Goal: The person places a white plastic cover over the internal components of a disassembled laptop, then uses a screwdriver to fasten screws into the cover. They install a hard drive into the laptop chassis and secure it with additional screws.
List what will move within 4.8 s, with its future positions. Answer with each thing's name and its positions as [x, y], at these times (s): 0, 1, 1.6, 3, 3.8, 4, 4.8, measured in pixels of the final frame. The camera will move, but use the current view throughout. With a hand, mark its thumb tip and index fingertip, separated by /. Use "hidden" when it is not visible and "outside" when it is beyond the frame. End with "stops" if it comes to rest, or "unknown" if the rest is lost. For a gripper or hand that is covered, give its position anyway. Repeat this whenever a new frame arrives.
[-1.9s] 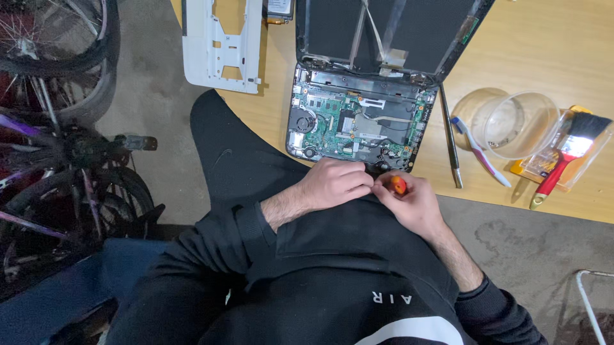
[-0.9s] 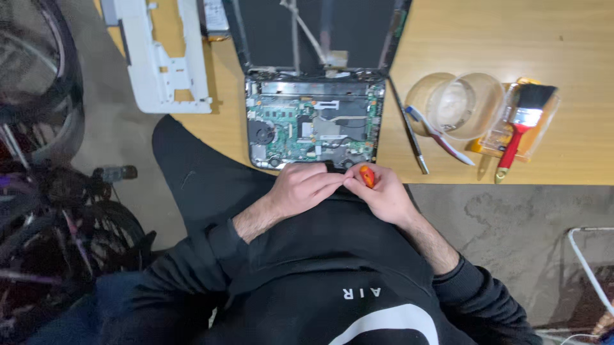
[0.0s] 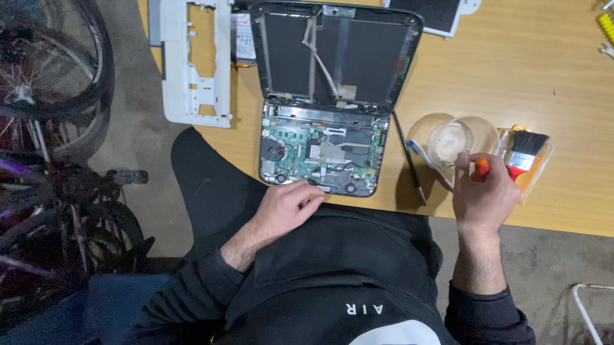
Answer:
orange-handled screwdriver: [481, 167] [389, 170] [398, 172] stops
white plastic laptop cover: [197, 58] [197, 58] [197, 58] [148, 82] [280, 182] [308, 185] [311, 205]
left hand: [321, 199]/[320, 194] [276, 194]/[267, 198] [273, 168]/[266, 175] [142, 127]/[126, 118] [322, 236]/[323, 202] [218, 203]/[200, 196] [252, 212]/[259, 200]
right hand: [468, 155]/[472, 161] [382, 176]/[390, 154] [358, 199]/[364, 197] [327, 223]/[331, 225] [347, 207]/[339, 196] [366, 215]/[355, 200] [355, 220]/[358, 225]

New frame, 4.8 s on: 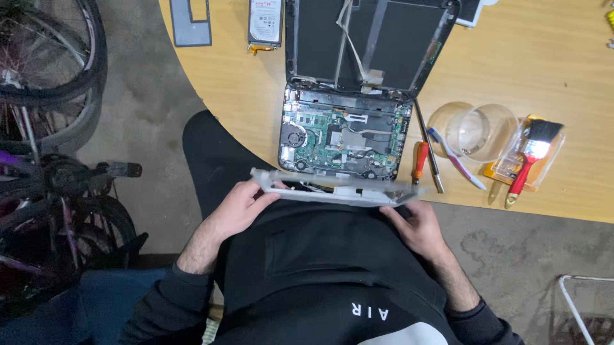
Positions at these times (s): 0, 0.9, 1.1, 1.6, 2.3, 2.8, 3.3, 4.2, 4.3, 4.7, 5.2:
white plastic laptop cover: [336, 189] [341, 141] [342, 137] [343, 134] [344, 131] [344, 134] [342, 135] [339, 140] stops
open disassembled laptop: [351, 90] [351, 90] [351, 90] [351, 90] [351, 90] [351, 88] [349, 92] [343, 98] [344, 99] [338, 100] [342, 92]
left hand: [276, 196]/[282, 184] [279, 165]/[274, 140] [281, 160]/[275, 132] [280, 155]/[277, 128] [284, 142]/[281, 125] [288, 97]/[283, 85] [288, 94]/[287, 84] [279, 103]/[281, 94] [282, 104]/[282, 92] [278, 108]/[277, 96] [283, 111]/[286, 112]
right hand: [381, 203]/[383, 209] [383, 188]/[404, 158] [384, 183]/[407, 152] [382, 184]/[406, 149] [379, 188]/[401, 141] [390, 163]/[408, 139] [406, 119]/[411, 110] [409, 117]/[399, 118] [408, 119]/[399, 115] [399, 116]/[392, 111] [395, 144]/[390, 129]

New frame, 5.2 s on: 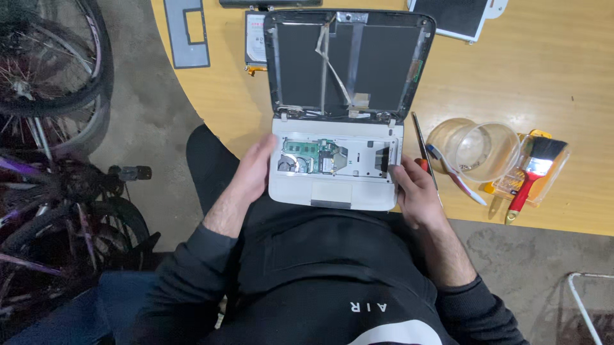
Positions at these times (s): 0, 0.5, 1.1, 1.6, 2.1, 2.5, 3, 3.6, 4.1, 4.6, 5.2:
orange-handled screwdriver: [422, 166] [422, 166] [422, 166] [422, 166] [422, 166] [422, 166] [422, 166] [422, 166] [426, 184] [448, 208] [528, 223]
white plastic laptop cover: [335, 163] [336, 158] [337, 156] [339, 154] [341, 152] [342, 152] [340, 153] [340, 152] [335, 149] stops
left hand: [280, 134]/[285, 131] [284, 148]/[287, 146] [298, 182]/[289, 165] [309, 185]/[289, 166] [292, 172]/[286, 165] [295, 176]/[279, 177] [312, 192]/[312, 181] [304, 185]/[312, 175] [314, 192]/[319, 173] [373, 205]/[376, 197] [416, 210]/[415, 211]
right hand: [392, 165]/[388, 149] [396, 168]/[391, 162] [371, 188]/[377, 175] [361, 188]/[373, 179] [382, 178]/[389, 173] [373, 182]/[396, 177] [358, 195]/[355, 187] [356, 196]/[352, 178] [409, 193]/[421, 194] [408, 208]/[422, 197] [438, 216]/[455, 207]

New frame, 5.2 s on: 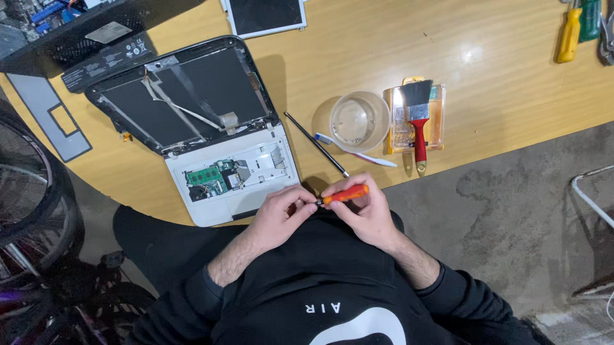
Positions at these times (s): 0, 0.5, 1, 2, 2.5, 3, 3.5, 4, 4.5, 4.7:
orange-handled screwdriver: [345, 195] [396, 163] [412, 130] [369, 126] [366, 128] [383, 121] [391, 125] [391, 130] [325, 167] [332, 166]
left hand: [313, 205]/[314, 206] [351, 166]/[336, 135] [366, 155]/[348, 84] [358, 162]/[335, 91] [358, 163]/[336, 92] [361, 161]/[344, 100] [357, 144]/[354, 135] [335, 153]/[332, 148] [254, 166]/[252, 167] [268, 158]/[265, 160]
right hand: [330, 204]/[343, 188] [384, 169]/[393, 167] [400, 143]/[409, 143] [371, 137]/[374, 136] [368, 139]/[370, 136] [384, 131]/[388, 128] [402, 128]/[404, 126] [405, 132]/[408, 129] [345, 159]/[347, 156] [354, 160]/[355, 158]

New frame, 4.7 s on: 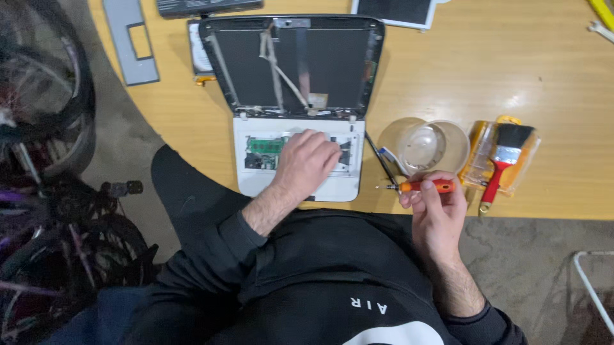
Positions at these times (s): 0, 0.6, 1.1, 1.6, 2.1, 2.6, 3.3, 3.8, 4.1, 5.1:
orange-handled screwdriver: [421, 186] [477, 185] [468, 184] [477, 188] [477, 192] [470, 187] [360, 181] [326, 172] [324, 173] [316, 177]
left hand: [338, 152]/[335, 152] [433, 156]/[429, 149] [438, 173]/[437, 168] [434, 172]/[429, 169] [436, 171]/[425, 170] [430, 171]/[421, 163] [289, 198]/[284, 195] [288, 198]/[287, 182] [289, 202]/[287, 181] [289, 200]/[291, 177]
right hand: [428, 182]/[428, 180] [489, 184]/[486, 181] [481, 183]/[481, 180] [480, 186]/[483, 185] [474, 184]/[481, 186] [465, 183]/[475, 184] [345, 182]/[358, 176] [308, 174]/[326, 164] [305, 177]/[320, 165] [300, 178]/[312, 171]

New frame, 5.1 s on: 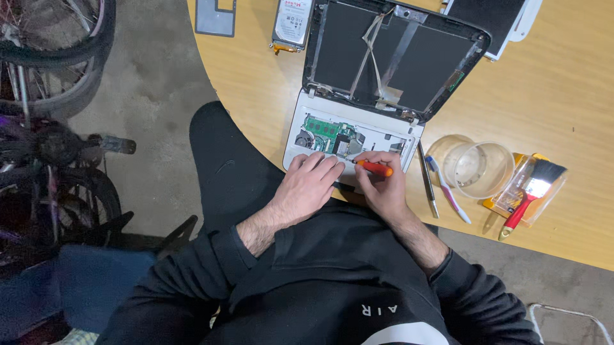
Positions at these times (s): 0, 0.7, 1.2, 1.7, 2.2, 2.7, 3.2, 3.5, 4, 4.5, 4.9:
orange-handled screwdriver: [372, 168] [363, 163] [355, 164] [350, 160] [351, 162] [351, 162] stops
right hand: [355, 166]/[371, 161] [352, 165]/[364, 155] [346, 155]/[369, 158] [352, 159]/[367, 168] [350, 159]/[368, 167] [355, 160]/[377, 175] [360, 162]/[371, 166] [360, 164]/[375, 171] [358, 161]/[368, 165] [357, 161]/[373, 169] [353, 157]/[370, 164]

